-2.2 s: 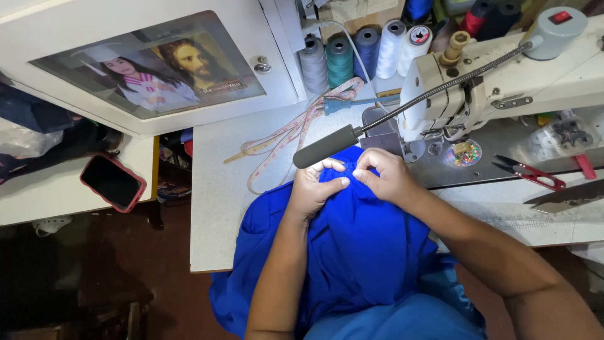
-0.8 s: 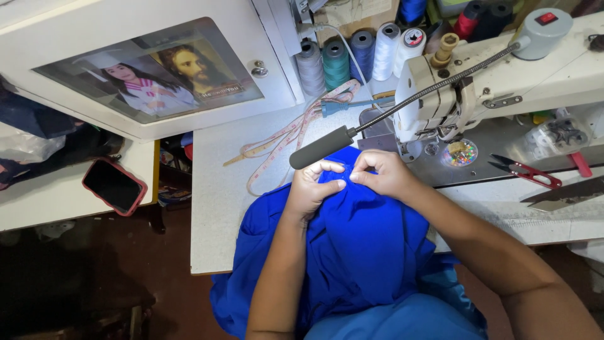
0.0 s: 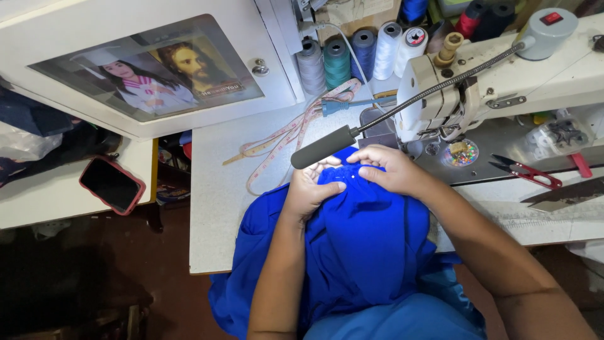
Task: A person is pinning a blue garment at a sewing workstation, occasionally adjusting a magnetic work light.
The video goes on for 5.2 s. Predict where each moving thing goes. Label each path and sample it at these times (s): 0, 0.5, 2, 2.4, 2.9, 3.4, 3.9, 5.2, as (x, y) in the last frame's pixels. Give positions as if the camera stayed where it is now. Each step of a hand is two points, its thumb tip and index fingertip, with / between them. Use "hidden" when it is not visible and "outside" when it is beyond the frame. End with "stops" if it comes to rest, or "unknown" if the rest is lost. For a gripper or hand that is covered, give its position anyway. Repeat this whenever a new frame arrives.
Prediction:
blue garment: (344, 246) (344, 245) (346, 245) (347, 246) (341, 245) (330, 250) (320, 232) (322, 234)
left hand: (347, 184)/(339, 160) (346, 178)/(342, 163) (351, 181)/(349, 175) (349, 185)/(342, 160) (317, 232)/(310, 222) (271, 260)/(265, 256) (282, 167)/(267, 154) (326, 179)/(321, 175)
right hand: (357, 169)/(350, 159) (355, 174)/(360, 176) (352, 175)/(350, 170) (348, 176)/(342, 160) (358, 179)/(343, 167) (350, 174)/(346, 165) (355, 163)/(363, 165) (353, 171)/(352, 169)

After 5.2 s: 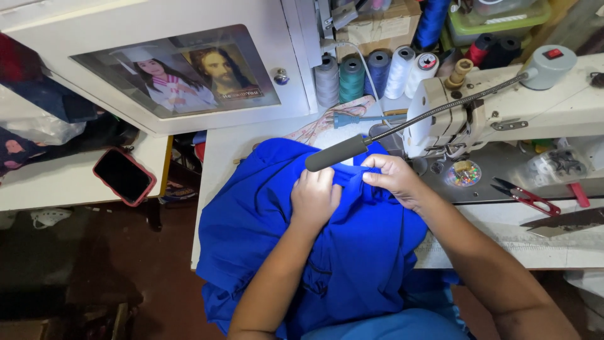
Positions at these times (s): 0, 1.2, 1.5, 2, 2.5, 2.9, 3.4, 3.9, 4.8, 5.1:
left hand: (334, 184)/(329, 179) (330, 174)/(330, 171) (332, 172)/(338, 166) (338, 178)/(338, 174) (341, 185)/(338, 172) (335, 181)/(335, 169) (339, 177)/(342, 174) stops
right hand: (361, 178)/(359, 175) (365, 189)/(359, 169) (372, 179)/(364, 167) (365, 182)/(360, 166) (357, 179)/(359, 173) (358, 175)/(361, 173) (362, 176)/(365, 174) (389, 196)/(384, 177) (470, 169)/(475, 174) (467, 173)/(472, 171)

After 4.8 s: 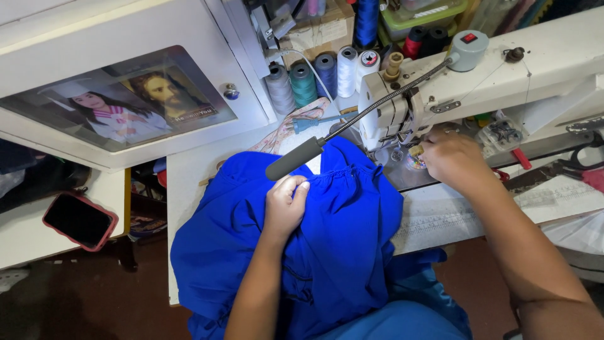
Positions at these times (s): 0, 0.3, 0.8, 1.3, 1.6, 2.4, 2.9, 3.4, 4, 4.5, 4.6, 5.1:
right hand: (426, 152)/(431, 156) (424, 156)/(428, 154) (422, 152)/(427, 150) (395, 195)/(390, 199) (328, 185)/(326, 183) (321, 178)/(318, 180) (317, 180)/(318, 180) (320, 180)/(324, 181) (317, 186)/(320, 188) (323, 178)/(331, 181) stops

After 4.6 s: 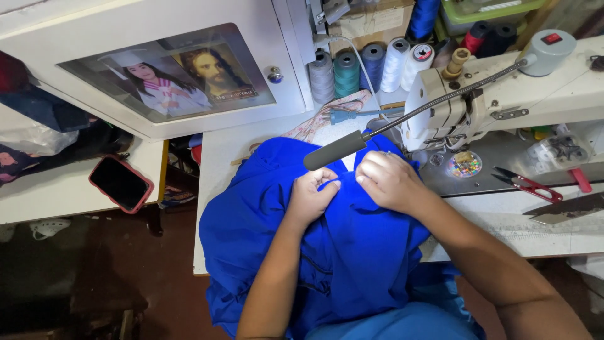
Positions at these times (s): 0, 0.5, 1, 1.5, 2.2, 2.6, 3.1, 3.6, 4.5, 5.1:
blue garment: (323, 234) (323, 236) (323, 235) (323, 236) (320, 235) (311, 239) (313, 238) (274, 210) (307, 216) (319, 210)
gray gooseneck work light: (335, 150) (335, 150) (335, 150) (335, 150) (335, 150) (335, 150) (335, 150) (335, 150) (344, 146) (337, 169)
left hand: (338, 182)/(338, 179) (338, 182)/(343, 174) (343, 185)/(347, 186) (344, 185)/(348, 188) (280, 232)/(268, 212) (308, 301)/(247, 298) (254, 291)/(249, 285) (212, 194)/(184, 183) (354, 162)/(331, 135) (305, 188)/(299, 174)
right hand: (355, 175)/(364, 179) (356, 175)/(362, 178) (355, 175)/(360, 179) (357, 171)/(362, 177) (364, 164)/(367, 162) (359, 169)/(362, 160) (359, 176)/(362, 168) (375, 154)/(378, 148) (358, 177)/(354, 174) (370, 164)/(367, 157)

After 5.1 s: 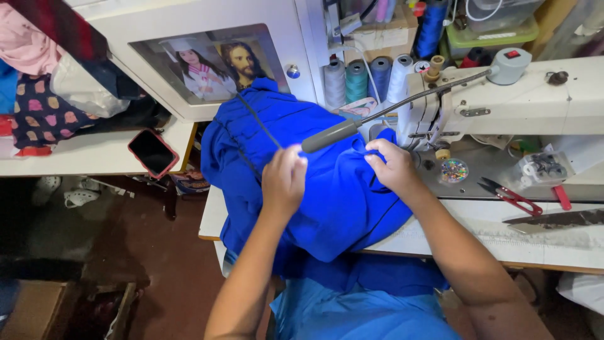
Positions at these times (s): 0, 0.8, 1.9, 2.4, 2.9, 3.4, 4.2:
blue garment: (316, 189) (312, 182) (295, 174) (297, 174) (290, 167) (304, 194) (302, 193)
left hand: (304, 158)/(301, 147) (301, 163)/(299, 155) (355, 194)/(367, 193) (301, 237)/(291, 233) (338, 199)/(323, 186) (326, 182)/(324, 171) (337, 181)/(339, 177)
right hand: (367, 155)/(364, 148) (385, 175)/(381, 169) (392, 184)/(393, 180) (388, 181)/(388, 181) (370, 179)/(372, 170) (380, 169)/(377, 159) (388, 161)/(386, 153)

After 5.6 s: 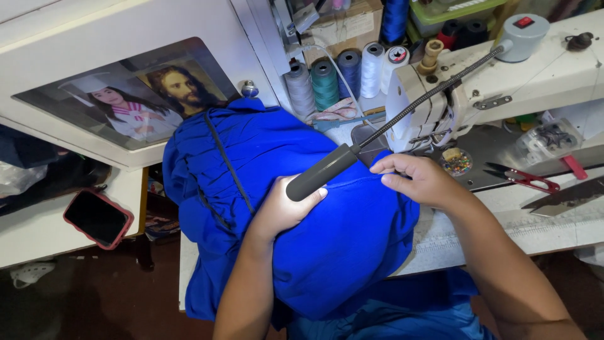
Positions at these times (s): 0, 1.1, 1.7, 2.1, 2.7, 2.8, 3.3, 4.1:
right hand: (383, 177)/(374, 170) (483, 168)/(475, 163) (453, 165)/(463, 153) (464, 155)/(465, 148) (459, 164)/(458, 161) (458, 162)/(456, 158) (463, 149)/(461, 145) (461, 156)/(458, 144)

